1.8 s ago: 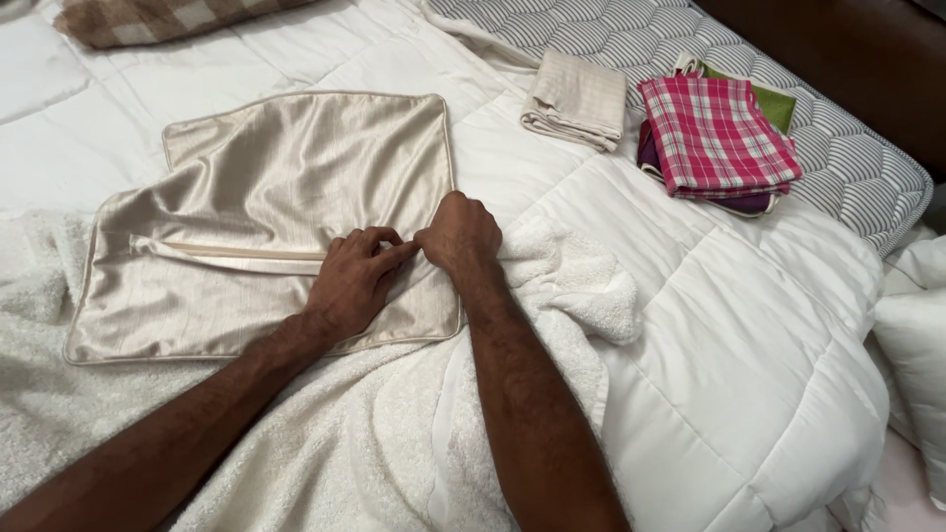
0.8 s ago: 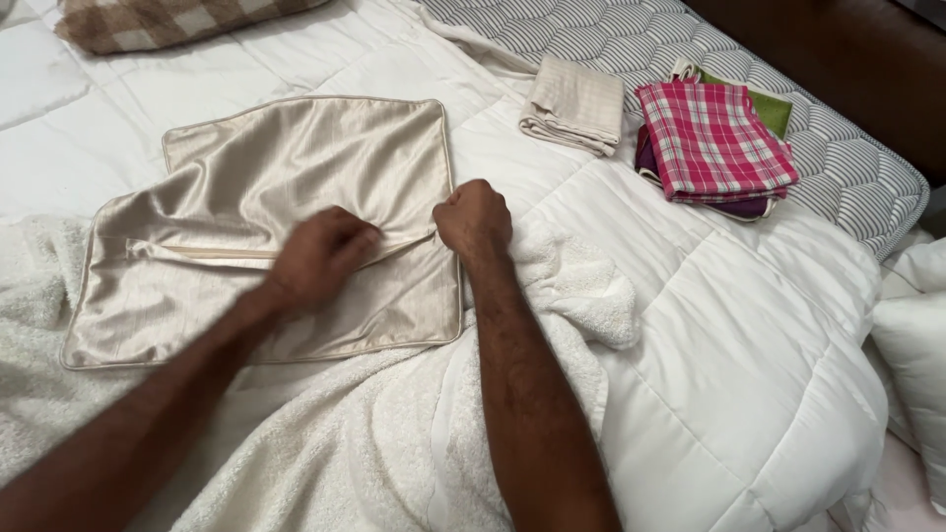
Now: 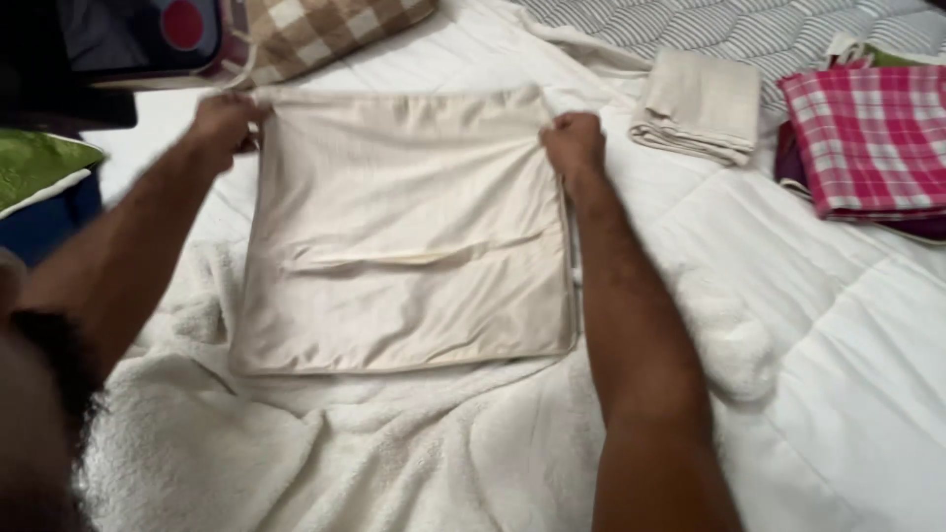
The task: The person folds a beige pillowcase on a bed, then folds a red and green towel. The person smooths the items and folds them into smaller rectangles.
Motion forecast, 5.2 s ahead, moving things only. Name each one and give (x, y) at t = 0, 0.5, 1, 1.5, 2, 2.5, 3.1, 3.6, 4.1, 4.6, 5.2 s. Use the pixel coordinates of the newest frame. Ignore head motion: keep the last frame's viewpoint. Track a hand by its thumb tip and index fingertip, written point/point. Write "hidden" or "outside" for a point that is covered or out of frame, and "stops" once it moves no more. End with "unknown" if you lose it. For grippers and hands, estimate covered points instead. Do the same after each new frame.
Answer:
red and green cushion cover with beige back: (406, 229) (401, 161) (410, 172) (410, 176) (381, 201) (397, 217) (393, 214) (400, 213) stops
left hand: (267, 107)/(261, 109) (319, 155)/(313, 117) (271, 240)/(280, 201) (240, 264)/(262, 233) (214, 209)/(220, 211) (239, 224)/(236, 238) (246, 236)/(234, 220) (335, 251)/(338, 207) (298, 257)/(296, 217) (360, 288)/(366, 224) (327, 268)/(331, 226)
right hand: (539, 132)/(548, 129) (486, 160)/(513, 125) (526, 227)/(550, 191) (532, 283)/(538, 248) (571, 199)/(578, 218) (537, 198)/(558, 212) (532, 220)/(555, 212) (447, 226)/(476, 192) (483, 224)/(536, 190) (416, 251)/(440, 201) (447, 229)/(476, 209)

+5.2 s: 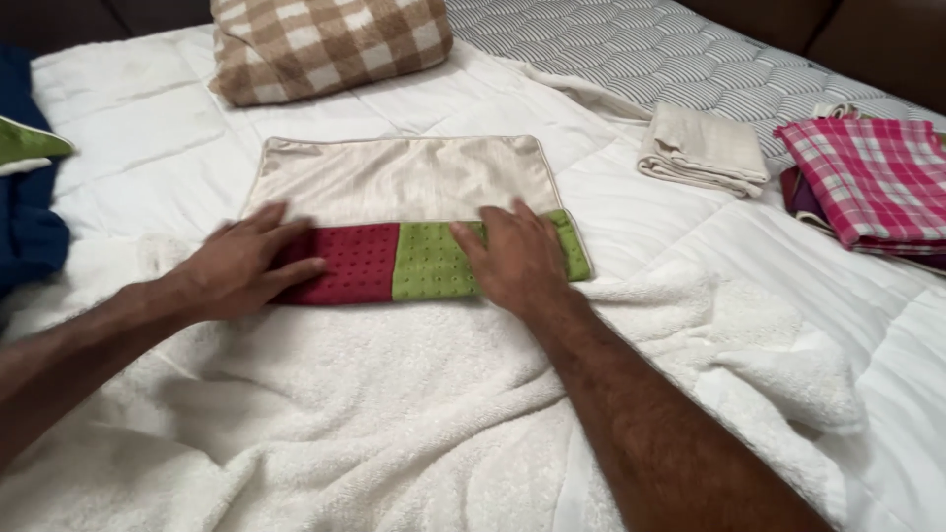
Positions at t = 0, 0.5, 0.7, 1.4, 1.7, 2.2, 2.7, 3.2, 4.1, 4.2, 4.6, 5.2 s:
red and green cushion cover with beige back: (401, 223) (405, 221) (409, 220) (403, 217) (406, 228) (401, 219) (407, 223) (401, 222) (389, 209) (385, 210) (385, 215) (379, 206)
left hand: (313, 279)/(320, 238) (381, 317)/(372, 232) (382, 318)/(371, 237) (298, 269)/(307, 232) (342, 275)/(343, 226) (288, 247)/(288, 215) (269, 307)/(267, 230) (226, 250)/(232, 236) (228, 196)/(225, 214) (230, 204)/(228, 224) (219, 191)/(213, 213) (218, 198)/(201, 208)
right hand: (449, 233)/(478, 220) (380, 291)/(385, 278) (386, 288)/(394, 284) (497, 210)/(536, 192) (424, 247)/(459, 210) (475, 220)/(524, 197) (516, 239)/(562, 208) (544, 287)/(548, 240) (558, 133)/(575, 165) (555, 129)/(571, 163) (534, 202)/(549, 209) (525, 186)/(544, 191)

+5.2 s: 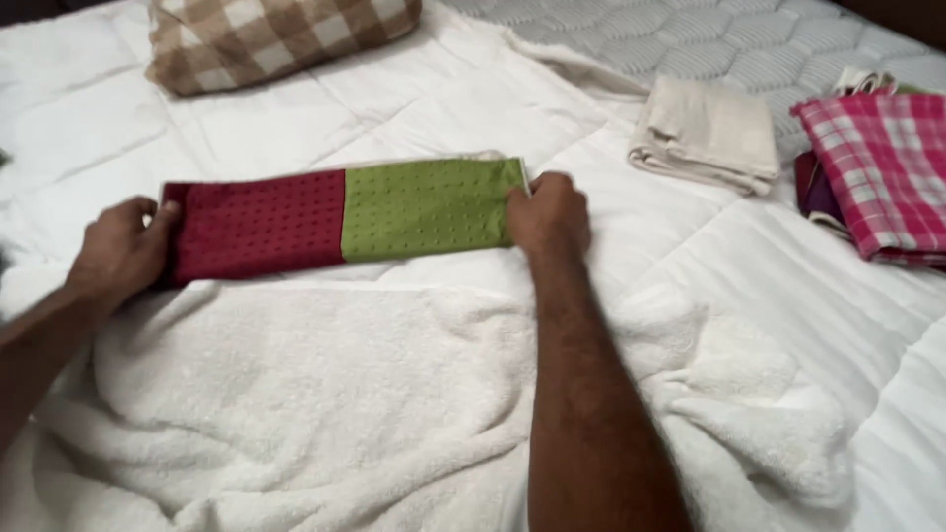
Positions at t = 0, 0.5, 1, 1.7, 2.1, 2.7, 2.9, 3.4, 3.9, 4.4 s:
red and green cushion cover with beige back: (344, 214) (350, 221) (353, 219) (361, 224) (360, 224) (368, 225) (365, 223) stops
left hand: (166, 207)/(151, 216) (180, 205)/(175, 230) (181, 196)/(161, 202) (235, 234)/(220, 191) (217, 241)/(205, 197) (286, 246)/(275, 195) (272, 243)/(251, 196) stops
right hand: (506, 193)/(528, 197) (519, 200)/(537, 206) (519, 199)/(548, 199) (425, 213)/(480, 180) (458, 205)/(513, 177) (436, 211)/(486, 185) (442, 209)/(495, 185) (507, 191)/(510, 176) (504, 200)/(503, 177) (505, 203)/(507, 179)

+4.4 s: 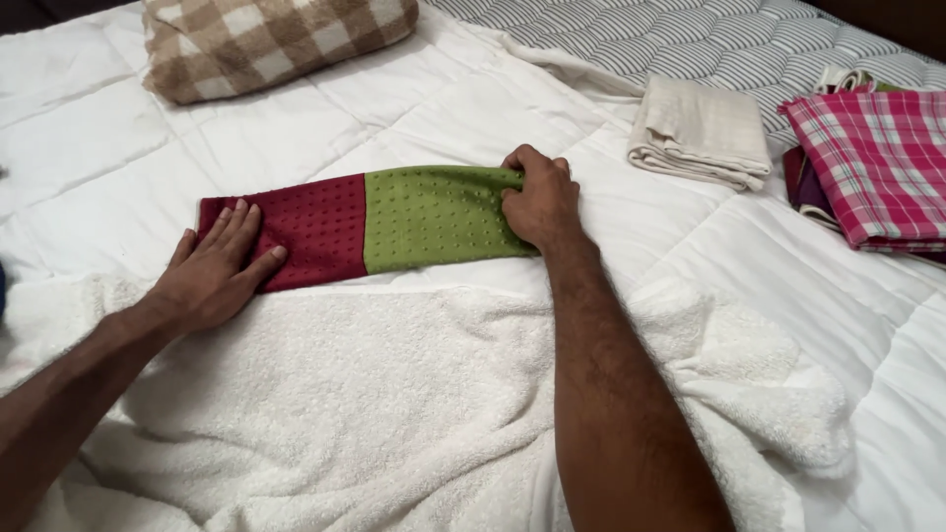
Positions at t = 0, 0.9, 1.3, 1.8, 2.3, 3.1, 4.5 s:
red and green cushion cover with beige back: (365, 223) (364, 224) (368, 225) (370, 224) (374, 230) (374, 219) (335, 179)
left hand: (279, 256)/(251, 207) (278, 258)/(250, 207) (277, 271)/(251, 214) (313, 263)/(310, 209) (278, 252)/(261, 207) (240, 283)/(228, 221) (123, 180)/(127, 179)
right hand: (507, 198)/(508, 175) (466, 186)/(497, 162) (460, 198)/(512, 164) (326, 253)/(340, 204) (360, 250)/(395, 200) (502, 264)/(507, 200) (542, 163)/(551, 145)

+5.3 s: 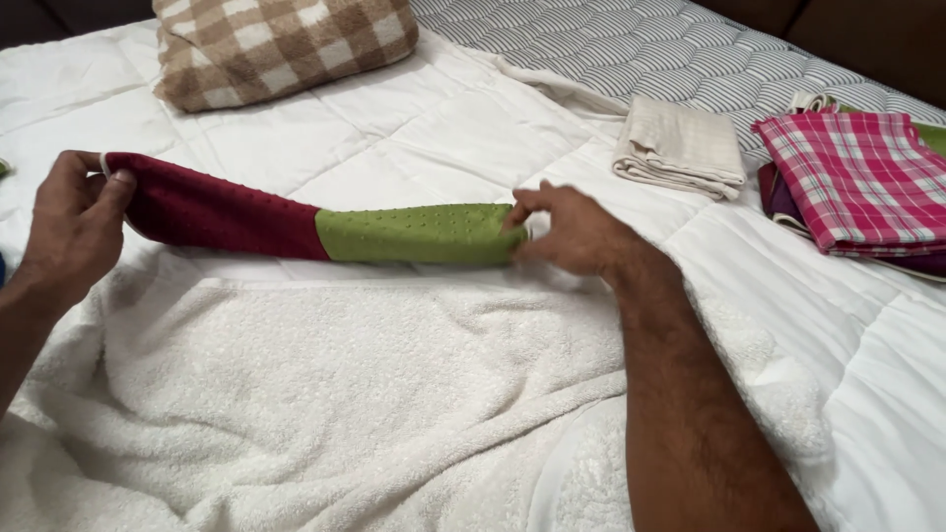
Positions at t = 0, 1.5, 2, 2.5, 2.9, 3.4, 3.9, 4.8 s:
red and green cushion cover with beige back: (319, 232) (353, 271) (357, 280) (349, 284) (351, 281) (365, 284) stops
left hand: (124, 174)/(118, 172) (198, 236)/(181, 251) (307, 279)/(321, 240) (246, 290)/(262, 249) (232, 280)/(207, 244) (355, 310)/(353, 251) (266, 294)/(285, 263) (329, 275)/(335, 230)
right hand: (513, 275)/(504, 243) (519, 242)/(539, 235) (408, 253)/(431, 217) (432, 261)/(481, 222) (477, 251)/(528, 221) (361, 292)/(387, 244) (420, 266)/(462, 223) (360, 274)/(375, 232)

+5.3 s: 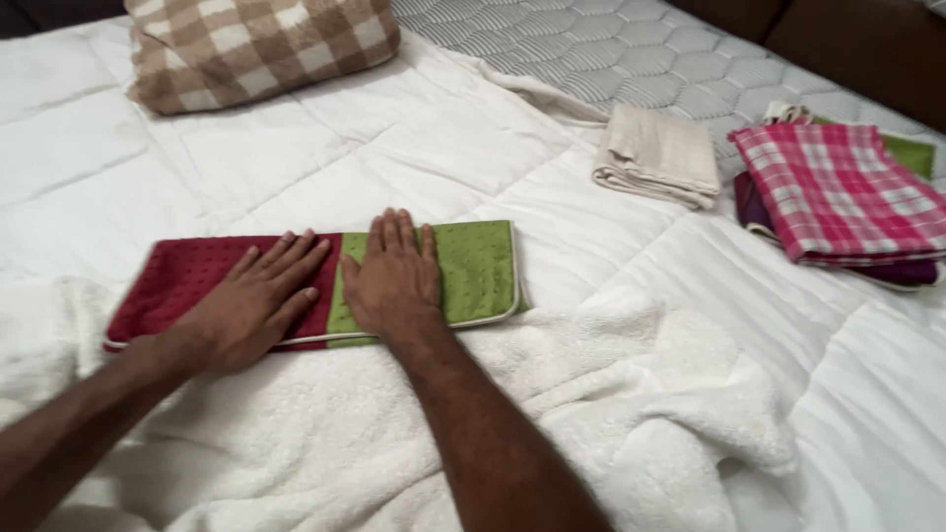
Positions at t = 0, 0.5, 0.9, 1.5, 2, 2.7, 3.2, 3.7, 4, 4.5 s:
red and green cushion cover with beige back: (334, 287) (349, 297) (346, 291) (341, 291) (344, 295) (346, 289) (330, 287) (339, 291) (341, 292) (303, 292)
left hand: (313, 296)/(326, 240) (269, 288)/(271, 244) (247, 274)/(227, 237) (220, 288)/(229, 256) (227, 280)/(211, 243) (189, 259)/(151, 259) (166, 245)/(163, 252) (170, 243)/(173, 260) (158, 246)/(163, 274) (76, 228)/(90, 246)
right hand: (345, 256)/(378, 216) (343, 281)/(382, 238) (382, 276)/(427, 235) (412, 273)/(461, 237) (438, 271)/(489, 243) (351, 255)/(399, 215) (301, 216)/(333, 214) (312, 229)/(350, 215) (321, 212)/(359, 206) (276, 230)/(322, 215)

